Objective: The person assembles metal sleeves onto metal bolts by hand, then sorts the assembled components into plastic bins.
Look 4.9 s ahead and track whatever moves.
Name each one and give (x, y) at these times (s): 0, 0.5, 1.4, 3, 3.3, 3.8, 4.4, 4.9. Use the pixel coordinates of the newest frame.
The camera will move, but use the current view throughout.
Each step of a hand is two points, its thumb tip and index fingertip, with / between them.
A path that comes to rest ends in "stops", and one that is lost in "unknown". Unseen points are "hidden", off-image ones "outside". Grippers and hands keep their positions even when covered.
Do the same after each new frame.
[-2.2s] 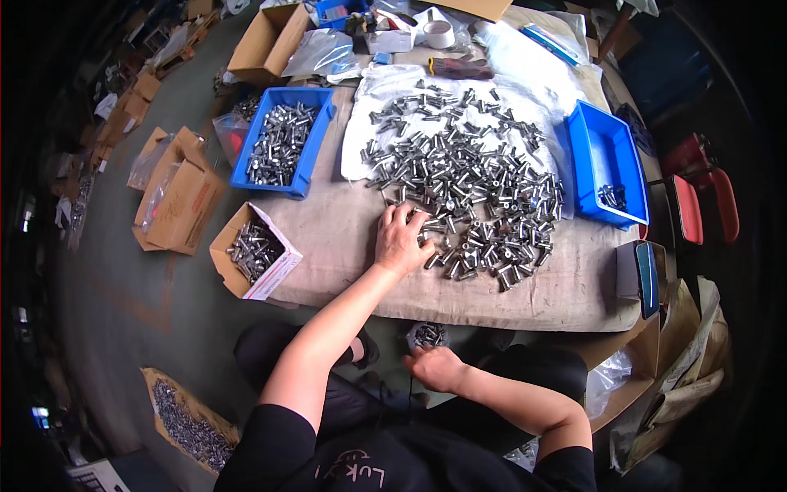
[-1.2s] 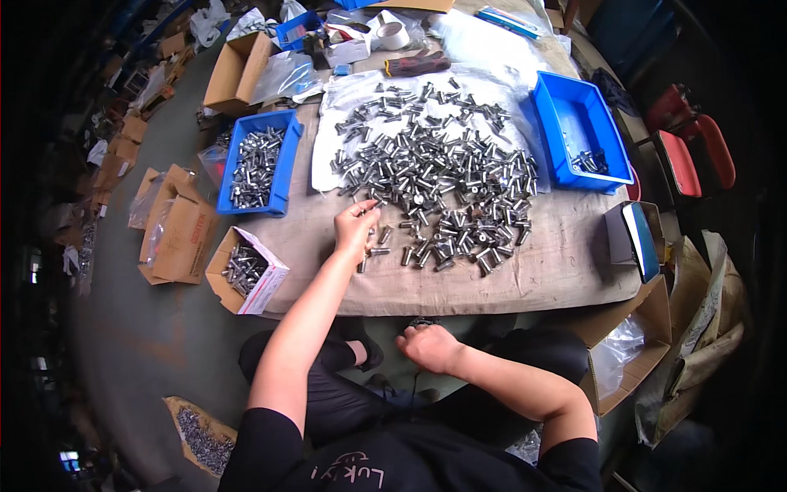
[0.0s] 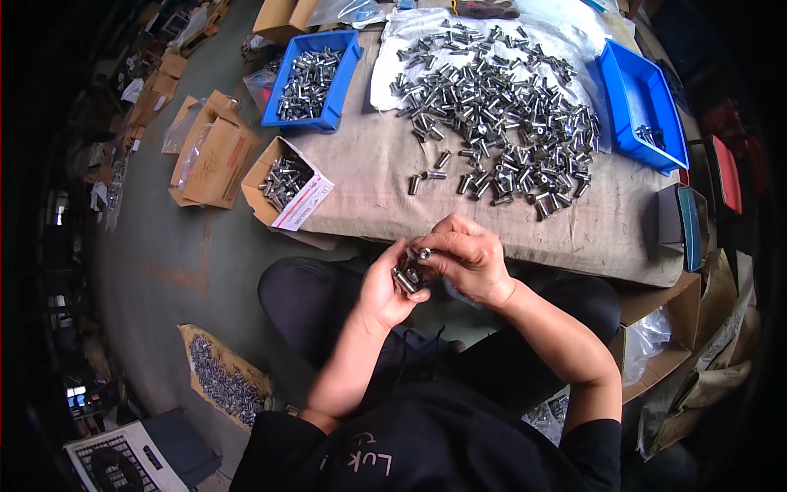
handful of metal sleeve bolts: (409, 274) (400, 294) (412, 312) (404, 303) (407, 304) (402, 297) (414, 305) (397, 291)
left hand: (396, 238)/(418, 242) (392, 254)/(418, 258) (406, 263)/(438, 290) (377, 264)/(394, 242) (381, 269)/(398, 245) (390, 258)/(419, 260) (400, 260)/(419, 254) (390, 258)/(411, 251)
right hand: (426, 261)/(420, 245) (429, 256)/(433, 246) (417, 279)/(415, 269) (406, 308)/(403, 284) (410, 309)/(403, 287) (412, 294)/(411, 284) (409, 282)/(418, 283) (422, 271)/(426, 264)

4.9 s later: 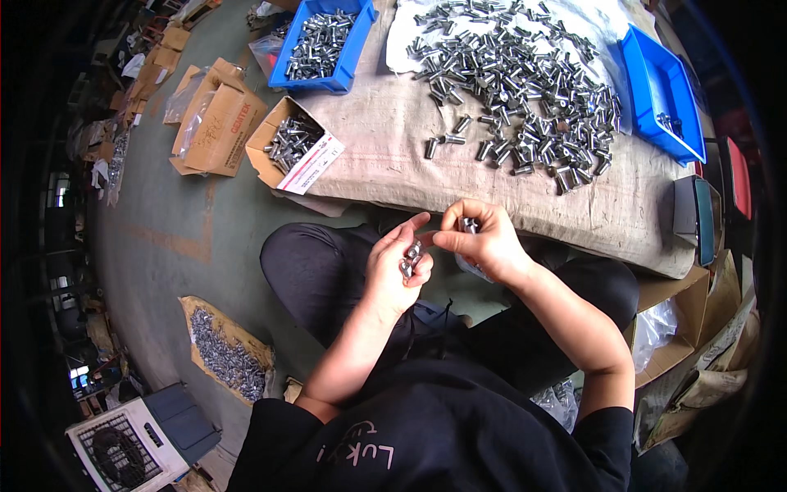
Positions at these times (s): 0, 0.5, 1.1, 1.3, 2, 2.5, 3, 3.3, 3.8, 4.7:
handful of metal sleeve bolts: (411, 260) (417, 267) (416, 255) (423, 251) (430, 238) (446, 243) (451, 233) (463, 234) (448, 247) (432, 256)
left hand: (405, 224)/(426, 217) (407, 223)/(427, 220) (412, 232)/(426, 228) (414, 235)/(429, 227) (411, 219)/(422, 203) (438, 234)/(433, 217) (434, 241)/(427, 228) (411, 224)/(421, 212) (414, 221)/(417, 196) (418, 221)/(460, 217)
right hand: (440, 237)/(444, 231) (433, 270)/(424, 250) (477, 195)/(464, 205) (451, 217)/(451, 224) (443, 221)/(438, 234) (446, 216)/(447, 245) (434, 239)/(434, 228) (460, 210)/(458, 212) (429, 254)/(429, 237) (430, 266)/(435, 248)

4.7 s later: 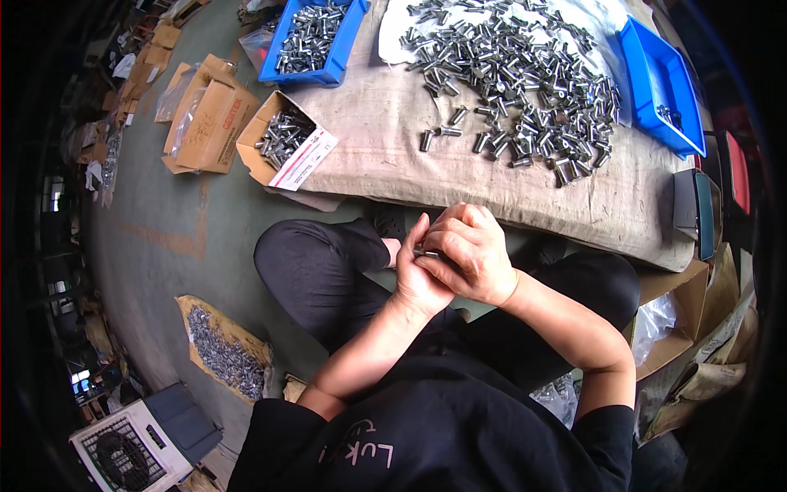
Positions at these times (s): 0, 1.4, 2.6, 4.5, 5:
handful of metal sleeve bolts: (430, 252) (414, 251) hidden (415, 259) (419, 259)
left hand: (416, 216)/(459, 212) (431, 230)/(435, 221) unknown
right hand: (428, 263)/(433, 245) (449, 222)/(450, 231) (446, 227)/(446, 229) (447, 230)/(441, 216) (446, 240)/(441, 222)

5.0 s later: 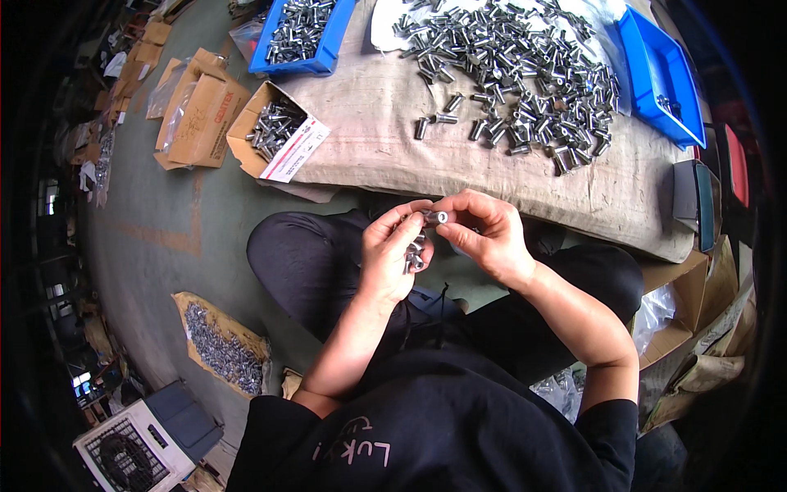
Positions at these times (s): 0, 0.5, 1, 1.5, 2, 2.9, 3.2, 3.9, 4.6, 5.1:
handful of metal sleeve bolts: (414, 250) (404, 247) (401, 242) (413, 253) (403, 261) (406, 261) (406, 260) (400, 242) (422, 264) (411, 263)
left hand: (418, 214)/(429, 205) (412, 213)/(417, 199) (415, 223)/(415, 199) (429, 249)/(425, 202) (401, 217)/(420, 220) unknown
right hand: (442, 229)/(436, 211) (448, 214)/(439, 203) (448, 213)/(440, 208) (431, 230)/(437, 236) (453, 210)/(437, 203) (445, 223)/(437, 205) (445, 223)/(435, 208) (452, 212)/(441, 203) (440, 226)/(433, 227) (445, 222)/(441, 208)

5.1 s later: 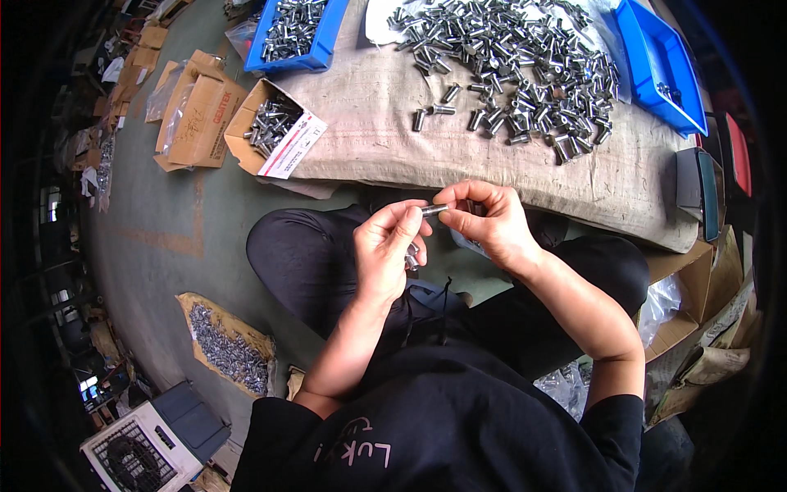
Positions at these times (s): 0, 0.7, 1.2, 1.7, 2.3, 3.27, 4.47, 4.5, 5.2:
handful of metal sleeve bolts: (411, 256) (411, 257) (411, 257) (410, 256) (411, 257) (409, 254) (401, 246) (399, 241) (417, 249)
left hand: (409, 208)/(423, 206) (418, 214)/(426, 201) (420, 215)/(428, 200) (417, 211)/(425, 200) (419, 213)/(427, 202) (417, 214)/(423, 199) (395, 207)/(418, 193) (389, 205)/(418, 193) (415, 211)/(429, 202)
right hand: (444, 213)/(440, 199) (445, 208)/(440, 199) (443, 212)/(437, 203) (444, 214)/(439, 204) (444, 210)/(437, 202) (444, 210)/(439, 197) (468, 186)/(459, 199) (474, 182)/(465, 199) (439, 217)/(435, 215)

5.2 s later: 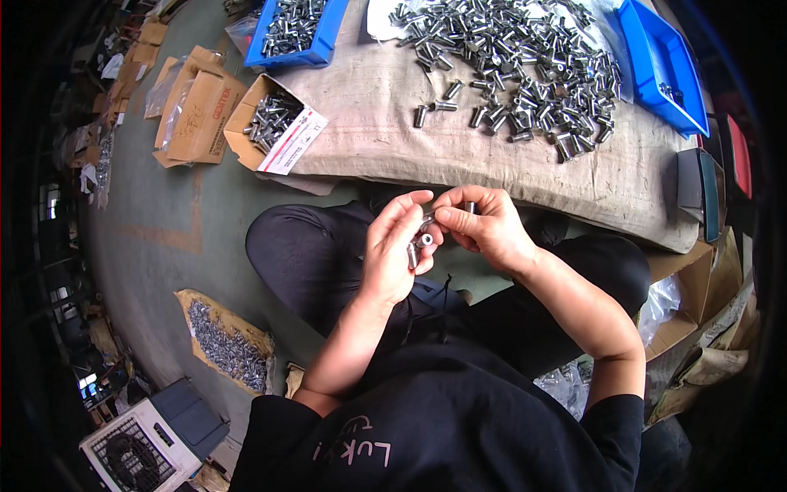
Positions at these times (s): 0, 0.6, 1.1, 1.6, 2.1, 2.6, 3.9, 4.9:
handful of metal sleeve bolts: (418, 246) (400, 246) (400, 246) (403, 246) (411, 244) (420, 250) (424, 238) (407, 230)
left hand: (417, 208)/(431, 198) (419, 214)/(418, 194) (417, 215)/(418, 197) (423, 217)/(418, 196) (400, 200)/(418, 189) (416, 206)/(435, 200) (424, 208)/(433, 203) (424, 212)/(421, 191)
right hand: (440, 214)/(437, 212) (445, 213)/(440, 197) (443, 215)/(440, 199) (446, 211)/(439, 199) (437, 223)/(438, 217) (429, 242)/(425, 231) (453, 203)/(444, 196) (450, 209)/(442, 194)

